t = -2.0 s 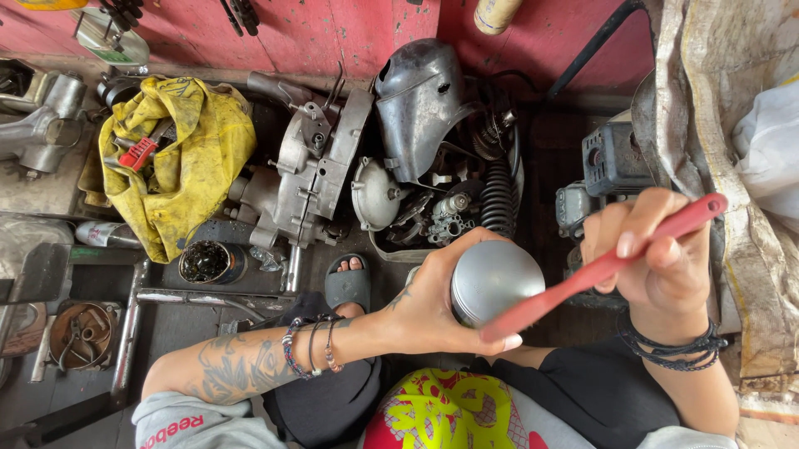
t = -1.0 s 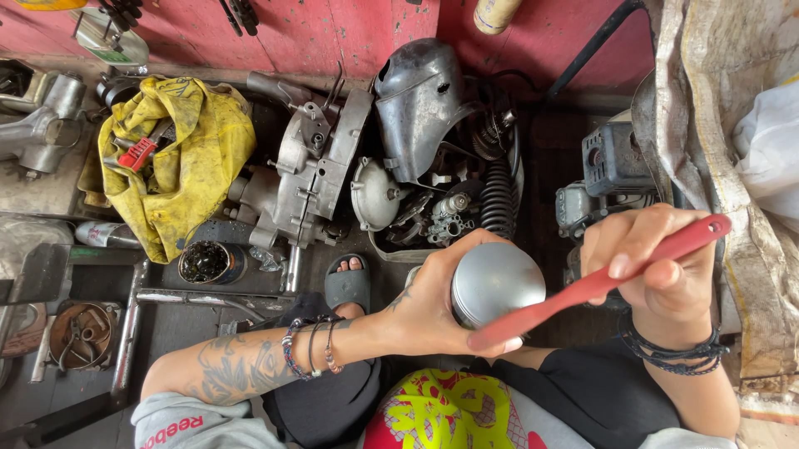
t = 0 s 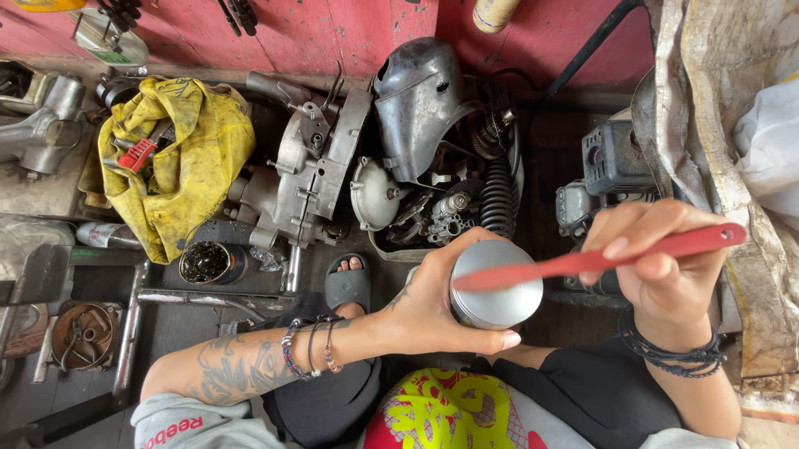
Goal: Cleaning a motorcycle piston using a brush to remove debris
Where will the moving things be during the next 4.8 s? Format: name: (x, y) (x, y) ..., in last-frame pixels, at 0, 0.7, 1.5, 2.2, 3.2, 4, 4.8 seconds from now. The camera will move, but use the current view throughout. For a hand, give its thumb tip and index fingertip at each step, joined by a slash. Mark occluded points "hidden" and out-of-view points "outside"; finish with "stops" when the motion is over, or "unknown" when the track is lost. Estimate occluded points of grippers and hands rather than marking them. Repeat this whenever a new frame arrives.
silver metal piston: (496, 286) (495, 285) (485, 268) (492, 276) stops
red-handled brush: (599, 259) (610, 293) (619, 264) (612, 283) (615, 268) (623, 299) (618, 295)
left hand: (513, 336)/(516, 260) (524, 349)/(516, 265) (509, 320)/(507, 250) (509, 331)/(510, 255) stops
right hand: (649, 264)/(619, 258) (663, 295)/(621, 285) (673, 253)/(640, 254) (670, 282)/(627, 273) (665, 273)/(627, 263) (675, 303)/(635, 290) (665, 301)/(627, 286)

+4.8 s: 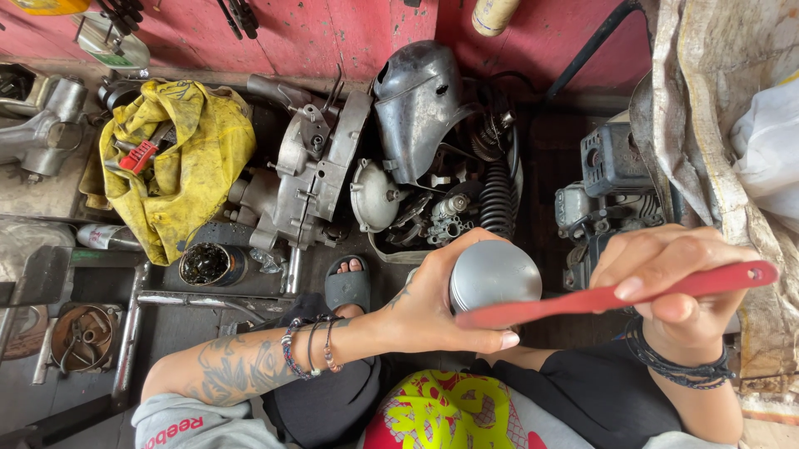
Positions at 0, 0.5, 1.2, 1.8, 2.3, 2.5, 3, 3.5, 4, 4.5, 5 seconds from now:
red-handled brush: (617, 297) (620, 276) (627, 306) (626, 266) (624, 296) (619, 298) (631, 295) (625, 301) (623, 294) (622, 267) (630, 293)
right hand: (663, 303)/(626, 288) (663, 286)/(629, 272) (674, 309)/(634, 299) (670, 282)/(633, 268) (672, 307)/(631, 292) (665, 307)/(625, 294) (682, 303)/(637, 289) (675, 308)/(634, 294) (671, 303)/(630, 289) (667, 279)/(630, 265) (682, 301)/(638, 291)

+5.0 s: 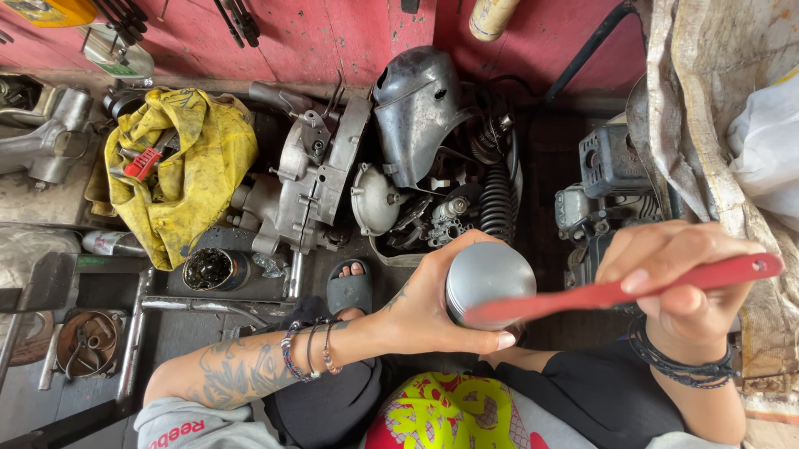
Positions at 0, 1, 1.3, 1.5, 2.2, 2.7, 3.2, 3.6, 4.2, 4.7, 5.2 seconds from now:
red-handled brush: (623, 291) (626, 266) (621, 287) (623, 269) (621, 252) (630, 279) (629, 294) (629, 292) (625, 252) (627, 270) (631, 299)
right hand: (673, 298)/(632, 289) (677, 274)/(637, 268) (675, 288)/(633, 279) (673, 277)/(634, 271) (670, 261)/(631, 256) (680, 282)/(643, 276) (673, 291)/(641, 281) (673, 296)/(641, 284) (661, 268)/(633, 260) (660, 280)/(632, 269) (670, 296)/(639, 289)

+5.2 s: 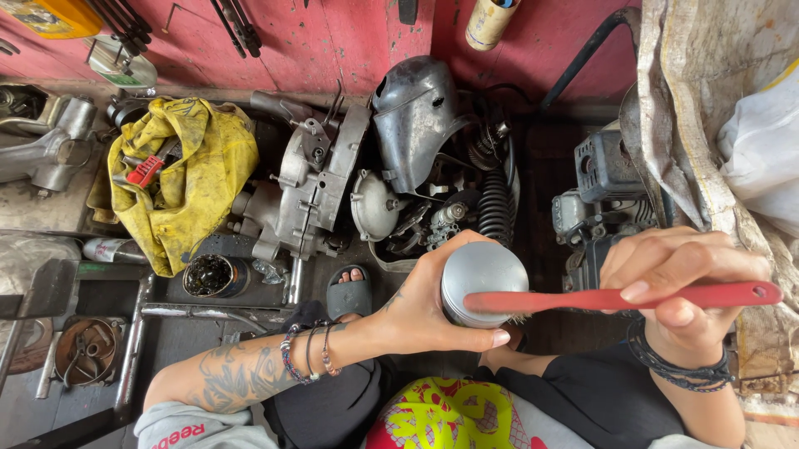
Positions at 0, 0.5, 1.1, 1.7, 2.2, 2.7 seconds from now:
silver metal piston: (484, 286) (484, 286) (484, 286) (484, 285) (477, 284) (467, 275)
red-handled brush: (622, 299) (607, 264) (613, 279) (609, 261) (540, 231) (498, 230)
left hand: (503, 335)/(504, 261) (503, 334)/(509, 257) (503, 335)/(508, 261) (504, 332)/(508, 255) (506, 335)/(510, 245) (496, 324)/(503, 234)
right hand: (658, 295)/(630, 290) (638, 273)/(610, 263) (659, 285)/(622, 277) (641, 266)/(614, 260) (560, 241)/(546, 227) (521, 298)/(516, 251)

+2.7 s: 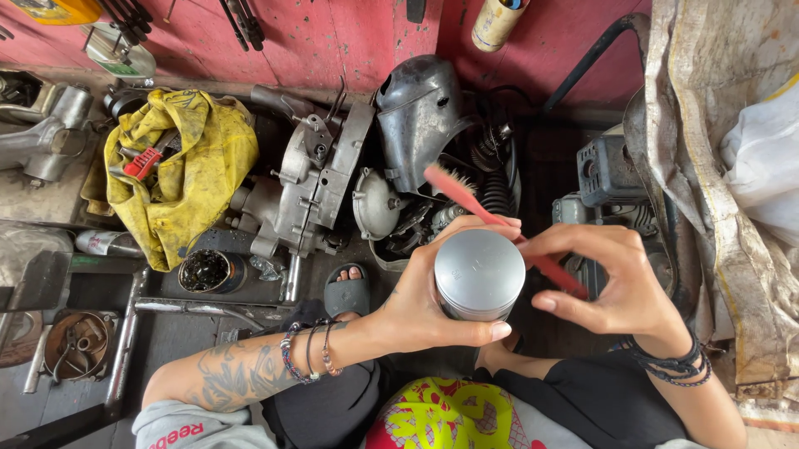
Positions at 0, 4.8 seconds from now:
silver metal piston: (478, 277) (459, 291)
red-handled brush: (508, 232) (473, 243)
left hand: (508, 326)/(515, 236) (481, 345)/(490, 253)
right hand: (529, 300)/(524, 253) (431, 440)/(380, 409)

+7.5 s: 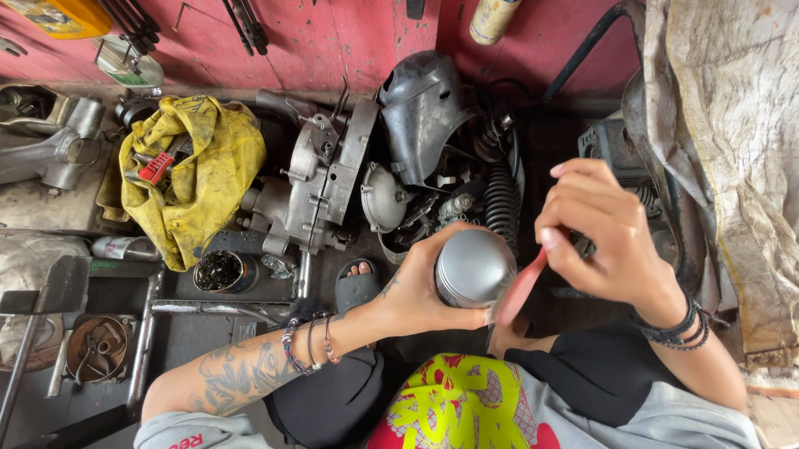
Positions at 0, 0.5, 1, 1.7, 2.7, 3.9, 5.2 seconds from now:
silver metal piston: (474, 269) (489, 285) (488, 283) (525, 363) (592, 409) (500, 273) (532, 243)
red-handled brush: (543, 258) (547, 231) (560, 253) (611, 255) (641, 281) (569, 215) hidden
left hand: (496, 312)/(497, 241) (496, 329)/(508, 257) (499, 327)/(503, 260) (552, 434)/(542, 334) outside/(615, 365) (512, 315)/(519, 250) (408, 173)/(451, 176)
right hand: (544, 225)/(552, 245) (553, 193)/(561, 217) (557, 220)/(569, 237) (631, 211)/(625, 236) (632, 251)/(667, 259) (558, 208)/(582, 209) (560, 258)/(541, 192)

